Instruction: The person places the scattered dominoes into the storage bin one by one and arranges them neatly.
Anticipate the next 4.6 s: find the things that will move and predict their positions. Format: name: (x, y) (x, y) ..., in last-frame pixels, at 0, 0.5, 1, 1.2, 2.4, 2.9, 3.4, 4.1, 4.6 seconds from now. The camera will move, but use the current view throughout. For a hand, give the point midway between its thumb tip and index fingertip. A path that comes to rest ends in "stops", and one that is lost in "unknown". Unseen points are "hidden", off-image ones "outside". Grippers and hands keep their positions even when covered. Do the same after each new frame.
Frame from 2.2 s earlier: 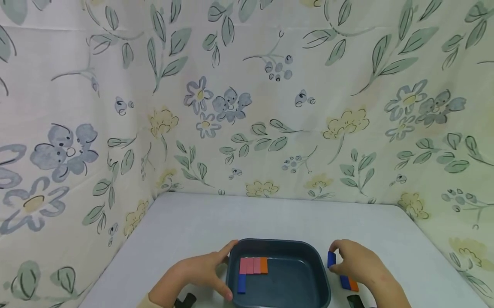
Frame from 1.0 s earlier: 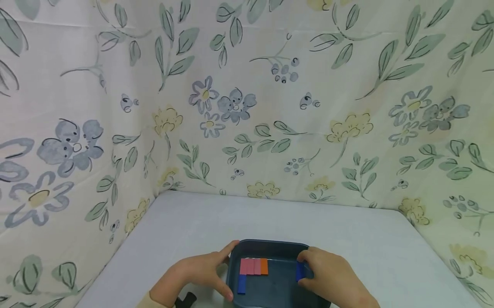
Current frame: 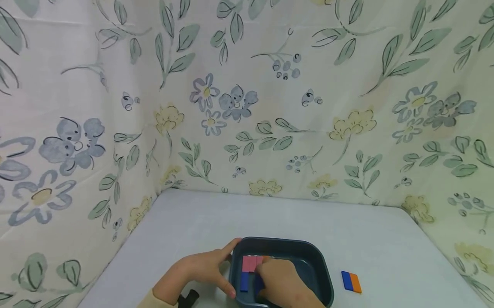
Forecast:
blue domino: (347, 281) (347, 281) (347, 281) (347, 281) (347, 281) (344, 280) (333, 273) (313, 261) (271, 278)
right hand: (255, 292) (252, 295) (251, 297) (250, 293) (348, 270) (348, 280) unknown

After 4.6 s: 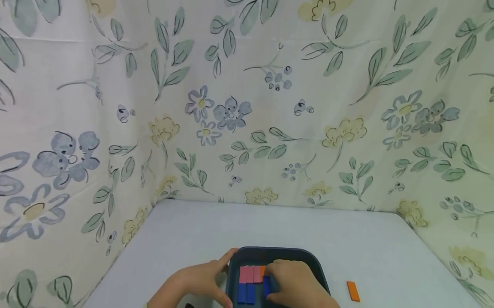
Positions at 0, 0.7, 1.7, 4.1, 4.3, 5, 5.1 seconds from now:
orange domino: (354, 291) (354, 291) (354, 291) (354, 291) (350, 286) (334, 264) (323, 266)
right hand: (266, 292) (260, 300) (265, 303) (356, 288) (351, 287) (333, 270) (322, 274)

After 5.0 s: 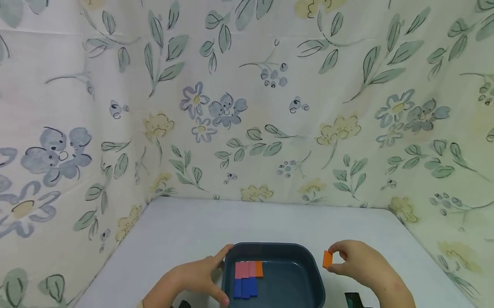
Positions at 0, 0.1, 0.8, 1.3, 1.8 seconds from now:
orange domino: (327, 260) (317, 263) (263, 287) (264, 290) hidden
right hand: (327, 265) (316, 269) (264, 292) (270, 298) unknown

